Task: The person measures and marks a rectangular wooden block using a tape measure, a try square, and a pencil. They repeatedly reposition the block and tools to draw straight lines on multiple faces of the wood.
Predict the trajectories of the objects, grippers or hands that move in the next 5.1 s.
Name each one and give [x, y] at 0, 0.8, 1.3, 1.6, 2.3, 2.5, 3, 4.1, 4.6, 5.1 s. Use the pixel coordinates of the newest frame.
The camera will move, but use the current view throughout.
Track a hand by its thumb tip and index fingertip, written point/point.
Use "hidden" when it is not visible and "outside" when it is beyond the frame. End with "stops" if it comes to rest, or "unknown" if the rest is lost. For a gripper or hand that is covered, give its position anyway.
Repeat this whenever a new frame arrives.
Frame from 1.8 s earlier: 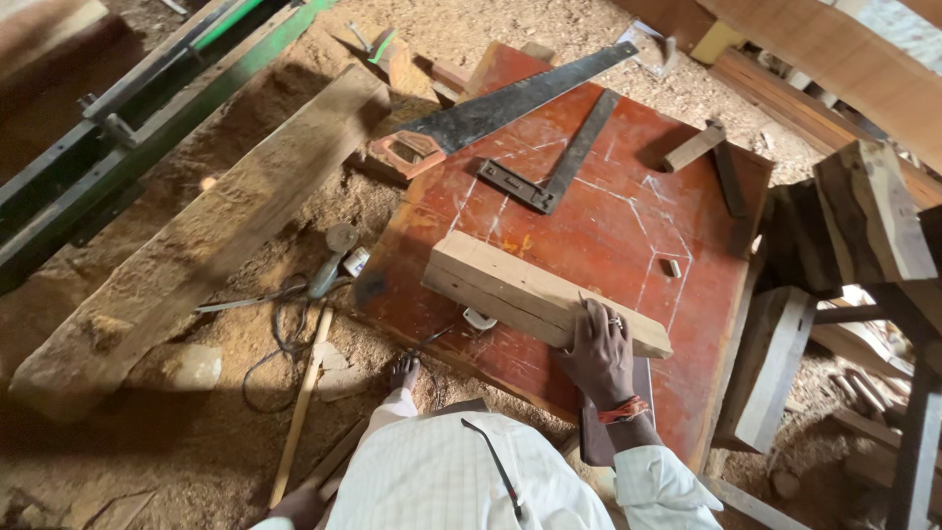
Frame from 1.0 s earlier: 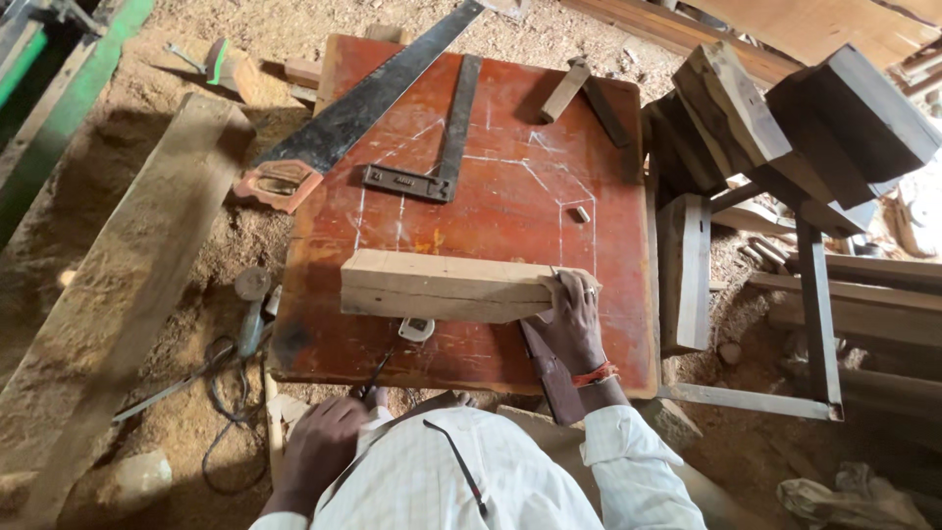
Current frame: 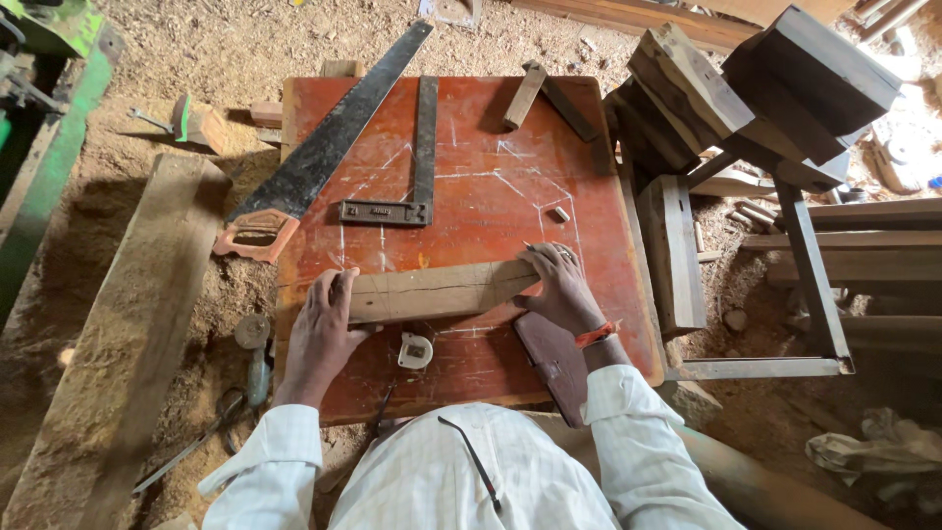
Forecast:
wooden block with angled end: [439, 291] [433, 288] [436, 288] [434, 289] [438, 288] [435, 287] [439, 288] [443, 294] [440, 291] [450, 254]
small pencil: [531, 249] [524, 244] [524, 244] [524, 243] hidden hidden hidden hidden hidden [534, 225]
left hand: [368, 330]/[353, 267] [374, 325]/[351, 265] [373, 325]/[346, 262] [373, 324]/[347, 263] [375, 324]/[346, 257] [375, 323]/[346, 256] [378, 324]/[346, 258] [376, 331]/[350, 267] [372, 329]/[345, 260] [365, 303]/[351, 256]
right hand: [517, 303]/[521, 255] [511, 300]/[515, 252] [511, 299]/[513, 251] [511, 299]/[513, 251] [513, 296]/[516, 246] [512, 297]/[516, 248] [512, 298]/[516, 249] [513, 302]/[519, 252] [507, 308]/[515, 248] [516, 275]/[526, 230]

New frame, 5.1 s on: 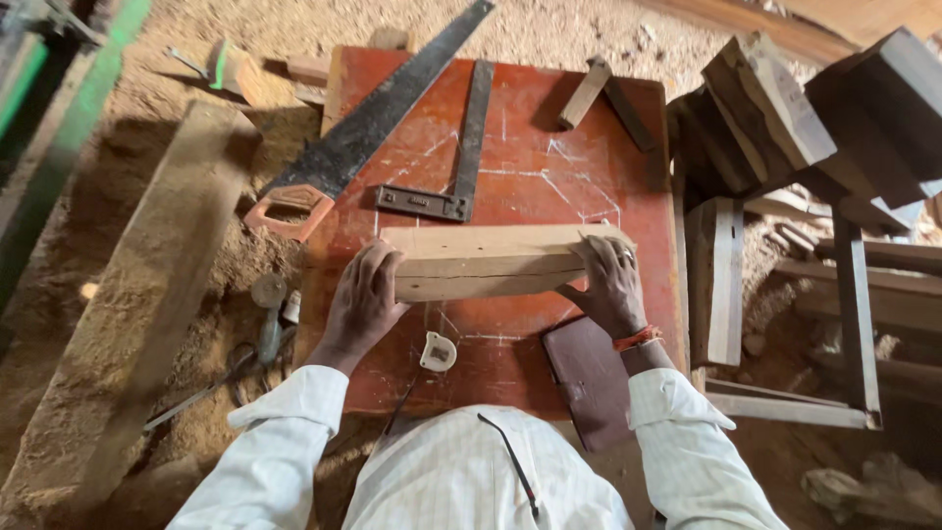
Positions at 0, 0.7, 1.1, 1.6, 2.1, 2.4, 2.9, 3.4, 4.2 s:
wooden block with angled end: [497, 261] [495, 259] [504, 281] [502, 284] [492, 267] [487, 297] [500, 288] [476, 293] [486, 295]
small pencil: [586, 241] [586, 235] [589, 275] [583, 273] [587, 238] hidden hidden hidden hidden
left hand: [406, 299]/[400, 254] [414, 286]/[399, 238] [434, 329]/[408, 277] [444, 310]/[436, 250] [456, 309]/[448, 227] [456, 305]/[442, 256] [471, 338]/[454, 245] [449, 301]/[448, 263] [451, 233]/[445, 201]
right hand: [559, 288]/[577, 245] [558, 287]/[574, 236] [567, 311]/[586, 270] [566, 320]/[578, 274] [567, 295]/[573, 241] [565, 292]/[568, 250] [566, 308]/[589, 255] [558, 299]/[571, 266] [498, 308]/[485, 258]

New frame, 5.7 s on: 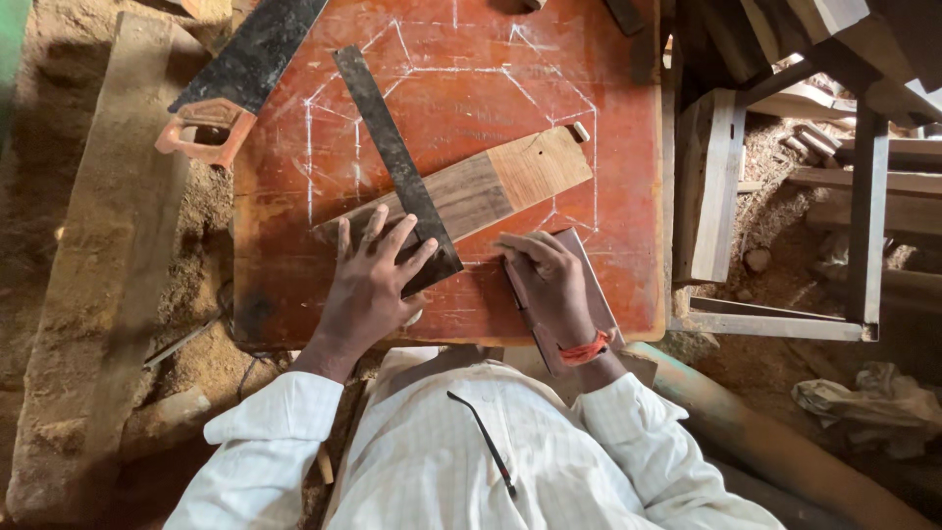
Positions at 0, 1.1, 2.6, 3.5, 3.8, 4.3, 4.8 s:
wooden block with angled end: [456, 199] [460, 199] [456, 197] [462, 206] [462, 206] [459, 189] [487, 210]
metal try square: [409, 187] [411, 186] [402, 178] [466, 222] [556, 222] [511, 204] [429, 208]
small pencil: [503, 246] [467, 244] [499, 233] hidden hidden hidden hidden
left hand: [424, 303]/[436, 246] [429, 301]/[436, 245] [423, 293]/[436, 236] [468, 306]/[473, 252] [484, 306]/[458, 204] [405, 254]/[380, 194] [433, 313]/[425, 236]
right hand: [512, 255]/[505, 243] [477, 244]/[478, 252] [493, 238]/[500, 233] [531, 310]/[509, 291] [570, 291]/[554, 285] [546, 278]/[532, 273] [469, 279]/[456, 281]

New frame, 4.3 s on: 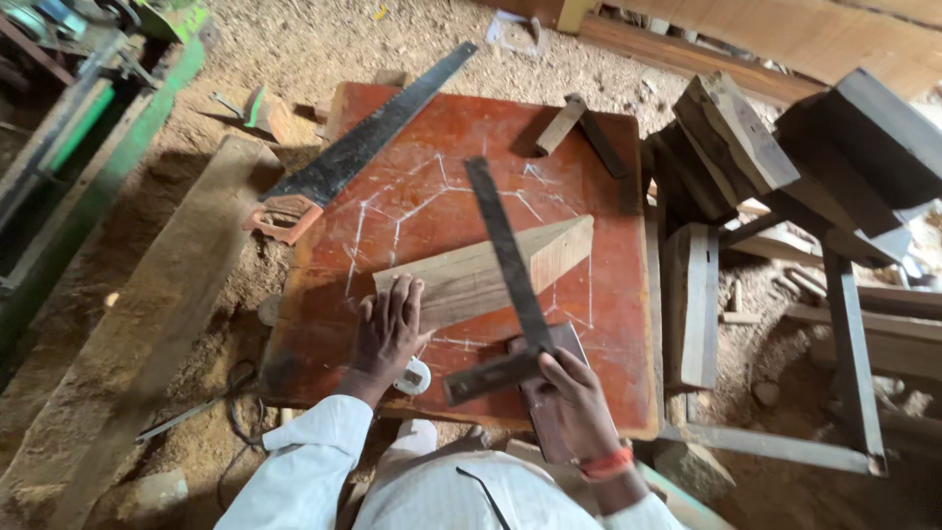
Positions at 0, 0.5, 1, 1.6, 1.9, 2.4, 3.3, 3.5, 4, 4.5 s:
wooden block with angled end: [478, 278] [500, 293] [501, 296] [506, 294] [499, 294] [507, 298] [511, 298] [510, 278] [451, 185] [454, 194]
metal try square: [520, 291] [463, 287] [468, 265] [475, 263] [473, 263] [469, 269] [791, 327] [765, 318] [656, 299] [576, 197]
small pencil: hidden hidden hidden [511, 334] [506, 292] hidden hidden hidden hidden hidden
left hand: [427, 330]/[415, 276] [446, 379]/[447, 311] [446, 373]/[473, 311] [448, 369]/[476, 311] [448, 368]/[475, 311] [449, 372]/[476, 311] [592, 321]/[575, 233] [571, 284]/[551, 246] [403, 167]/[409, 165] [410, 185]/[424, 182]
right hand: [547, 360]/[535, 355] [480, 356]/[468, 358] [475, 342]/[466, 347] [497, 343]/[489, 342] [509, 296]/[510, 286] [511, 355]/[508, 358] [734, 372]/[726, 371] [727, 355]/[720, 347] [668, 349]/[676, 335] [543, 243]/[553, 232]

